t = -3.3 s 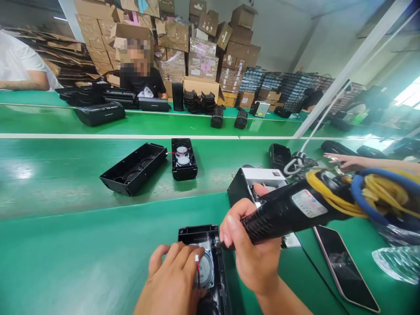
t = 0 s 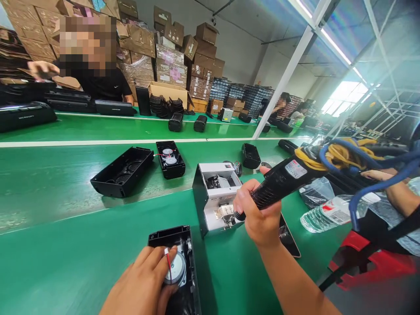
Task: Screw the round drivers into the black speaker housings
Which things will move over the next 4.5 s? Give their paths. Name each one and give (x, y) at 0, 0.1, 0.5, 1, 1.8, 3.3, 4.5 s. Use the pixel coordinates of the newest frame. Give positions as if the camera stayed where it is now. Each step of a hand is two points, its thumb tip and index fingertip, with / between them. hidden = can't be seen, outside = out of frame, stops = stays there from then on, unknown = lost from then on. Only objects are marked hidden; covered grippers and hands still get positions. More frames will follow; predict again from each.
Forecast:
black electric screwdriver: (281, 181) (276, 188) (290, 228) (258, 238) (275, 251) (292, 257) (234, 220)
right hand: (239, 190)/(259, 171) (236, 193)/(255, 176) (237, 229)/(262, 196) (201, 252)/(224, 214) (231, 249)/(256, 218) (235, 252)/(264, 216) (189, 249)/(205, 218)

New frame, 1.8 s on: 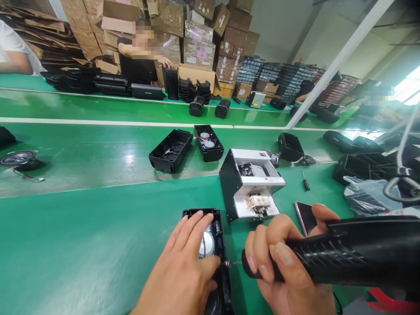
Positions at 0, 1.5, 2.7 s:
black electric screwdriver: (351, 252) (379, 265) (283, 208)
left hand: (203, 274)/(212, 274) (197, 248)/(213, 228) (199, 249)/(210, 239)
right hand: (282, 237)/(318, 210) (285, 241)/(329, 209) (227, 227)/(245, 201)

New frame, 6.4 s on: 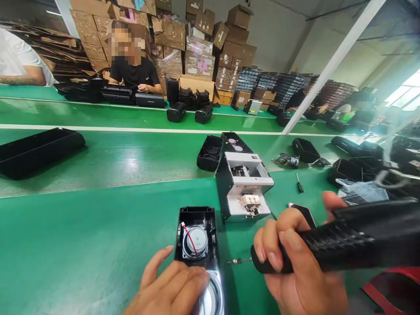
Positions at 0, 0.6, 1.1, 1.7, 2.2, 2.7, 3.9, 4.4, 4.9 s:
black electric screwdriver: (351, 238) (317, 239) (294, 233) (285, 250) (241, 237) (328, 183) (299, 262) (295, 282) (418, 305)
black speaker housing: (198, 261) (198, 261) (198, 261) (198, 261) (198, 261) (198, 261) (198, 261) (198, 261) (198, 247)
round silver speaker driver: (209, 297) (201, 295) (201, 295) (202, 295) (200, 275) (197, 259) (200, 262) (202, 261) (196, 263)
left hand: outside/(215, 284) (177, 307)/(208, 275) (180, 304)/(208, 278) (174, 308)/(208, 280) unknown
right hand: (284, 223)/(322, 193) (247, 240)/(280, 204) (230, 240)/(252, 214) (214, 255)/(227, 234) (198, 260)/(212, 247) (272, 179)/(298, 167) (230, 256)/(255, 227) (217, 268)/(231, 274) (273, 258)/(323, 229)

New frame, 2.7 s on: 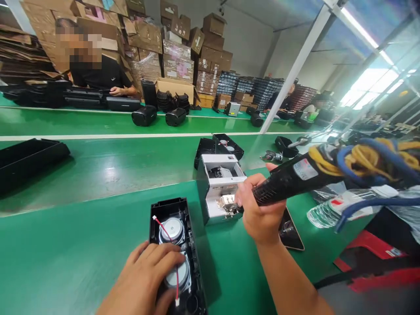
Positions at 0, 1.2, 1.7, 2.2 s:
black electric screwdriver: (289, 179) (264, 261) (263, 281) (354, 285)
left hand: (166, 279)/(187, 262) (163, 293)/(182, 278) (168, 293)/(186, 280) (195, 247)/(190, 247)
right hand: (243, 180)/(265, 166) (203, 265)/(226, 231) (190, 281)/(202, 285) (240, 261)/(283, 225)

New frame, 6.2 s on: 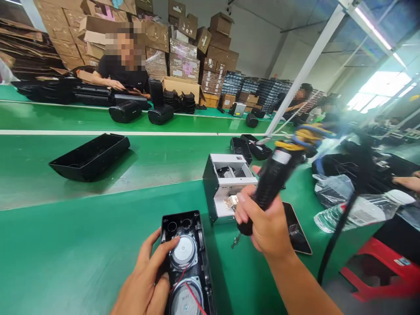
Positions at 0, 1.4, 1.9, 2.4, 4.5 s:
black electric screwdriver: (270, 182) (255, 228) (317, 212) (289, 184) (323, 186)
black speaker housing: hidden (187, 281) hidden hidden (182, 256)
right hand: (241, 190)/(258, 169) (201, 239)/(211, 225) (243, 212)/(262, 203) (252, 192)/(275, 171) (262, 182)/(297, 163)

